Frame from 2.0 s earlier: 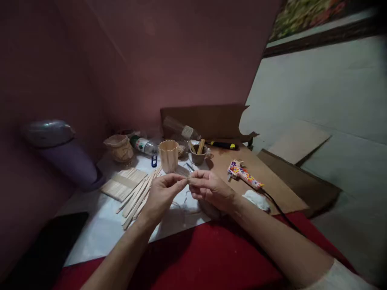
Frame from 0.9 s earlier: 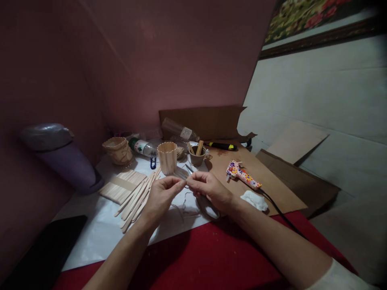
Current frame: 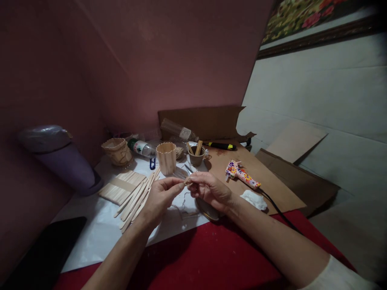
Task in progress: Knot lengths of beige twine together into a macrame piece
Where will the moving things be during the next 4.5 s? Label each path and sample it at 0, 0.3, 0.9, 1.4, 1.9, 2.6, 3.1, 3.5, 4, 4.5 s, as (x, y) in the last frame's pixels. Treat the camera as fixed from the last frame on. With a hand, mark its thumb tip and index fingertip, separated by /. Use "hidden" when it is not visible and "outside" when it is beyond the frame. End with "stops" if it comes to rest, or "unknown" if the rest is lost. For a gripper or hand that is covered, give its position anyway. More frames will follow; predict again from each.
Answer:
beige twine: (187, 184) (186, 184) (186, 182) (183, 176) (187, 174) (186, 184) (183, 186) stops
left hand: (188, 182)/(188, 186) (187, 181)/(187, 184) (186, 180)/(184, 186) (173, 172)/(176, 182) (175, 177)/(173, 186) (185, 182)/(185, 183) (181, 178)/(179, 182) (177, 179)/(179, 182) (179, 178)/(179, 181) (183, 180)/(182, 186)
right hand: (190, 179)/(189, 183) (189, 184)/(189, 183) (188, 178)/(190, 182) (198, 168)/(200, 171) (210, 158)/(211, 161) (188, 178)/(189, 181) (184, 181)/(184, 181) (184, 184)/(185, 189) stops

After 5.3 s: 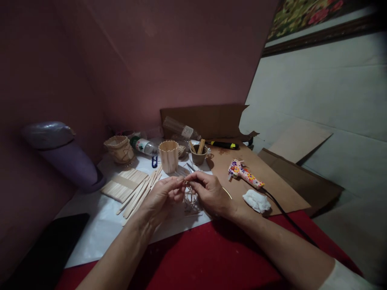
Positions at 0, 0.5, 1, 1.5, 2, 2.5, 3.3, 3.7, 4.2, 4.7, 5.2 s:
beige twine: (187, 187) (188, 187) (187, 187) (188, 184) (189, 188) (188, 185) (188, 188) (185, 184) (185, 179) (184, 185) (184, 183)
left hand: (185, 178)/(184, 185) (183, 176)/(181, 184) (178, 174)/(181, 179) (180, 175)/(181, 180) (177, 174)/(181, 177) (189, 181)/(190, 184) (193, 184)/(187, 188) (185, 181)/(180, 184) (177, 176)/(171, 177) (184, 181)/(182, 182) (181, 179)/(180, 181)
right hand: (190, 182)/(185, 183) (192, 179)/(190, 183) (191, 181)/(192, 186) (190, 176)/(195, 182) (188, 181)/(190, 187) (189, 180)/(192, 184) (188, 181)/(191, 186) (185, 181)/(190, 188) (189, 181)/(194, 186) (184, 185)/(185, 189) (185, 185)/(189, 189)

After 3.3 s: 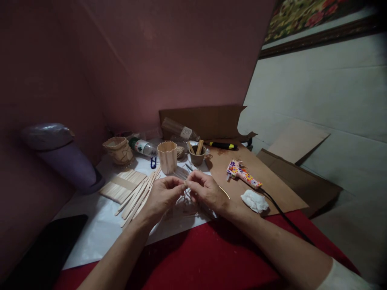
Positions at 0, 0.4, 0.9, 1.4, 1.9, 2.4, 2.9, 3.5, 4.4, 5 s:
beige twine: (186, 188) (184, 184) (184, 180) (182, 185) stops
left hand: (191, 185)/(186, 188) (184, 181)/(178, 185) (176, 177)/(170, 178) (183, 182)/(181, 183) (180, 180)/(178, 182) (179, 177)/(176, 177) (182, 179)/(179, 180) stops

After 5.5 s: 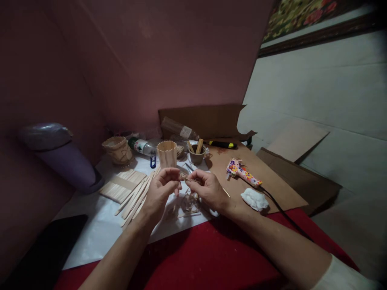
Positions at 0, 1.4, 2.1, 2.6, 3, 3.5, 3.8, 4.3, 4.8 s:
beige twine: (184, 180) (186, 181) (179, 168) (181, 159) (180, 157) (181, 155) (183, 152) (182, 177) (184, 186)
left hand: (182, 182)/(180, 174) (178, 178)/(174, 171) (166, 172)/(163, 168) (149, 164)/(149, 169) (145, 161)/(143, 169) (124, 158)/(124, 167) (119, 157)/(118, 168) (142, 160)/(142, 167) (182, 179)/(182, 187)
right hand: (186, 181)/(188, 185) (198, 169)/(196, 184) (213, 156)/(206, 157) (226, 145)/(221, 152) (221, 149)/(220, 150) (236, 140)/(233, 144) (254, 128)/(250, 136) (218, 148)/(217, 146) (187, 177)/(190, 187)

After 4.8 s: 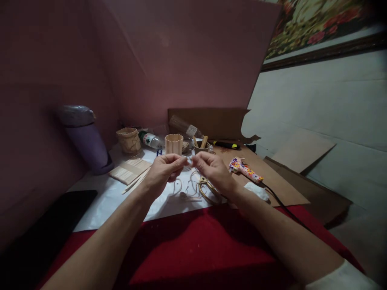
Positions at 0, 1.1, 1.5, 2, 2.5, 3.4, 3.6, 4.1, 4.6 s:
beige twine: (189, 165) (184, 134) (191, 145) (194, 151) (192, 162) (194, 171) (197, 172) (199, 174) (193, 175)
left hand: (187, 158)/(186, 168) (175, 152)/(176, 155) (181, 157)/(179, 162) (183, 165)/(178, 169) (175, 171)/(178, 168) (196, 169)/(196, 173) (197, 174)/(198, 178) (199, 172)/(200, 177) (195, 172)/(192, 180)
right hand: (192, 156)/(194, 168) (204, 93)/(198, 99) (213, 112)/(210, 111) (226, 121)/(222, 130) (209, 144)/(208, 149) (203, 161)/(195, 161) (197, 162)/(192, 161) (197, 163)/(192, 162) (196, 176)/(194, 180)

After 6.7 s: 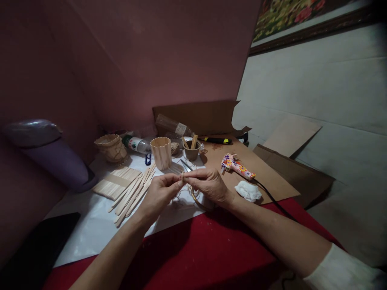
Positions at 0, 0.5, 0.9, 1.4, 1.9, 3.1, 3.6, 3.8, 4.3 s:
right hand: (185, 179)/(180, 176) (186, 181)/(181, 180) (189, 179)/(182, 182) (188, 174)/(181, 171) (187, 171)/(183, 171) (186, 182)/(186, 183) (185, 181)/(187, 182) (186, 178)/(189, 178) (186, 179)/(188, 179)

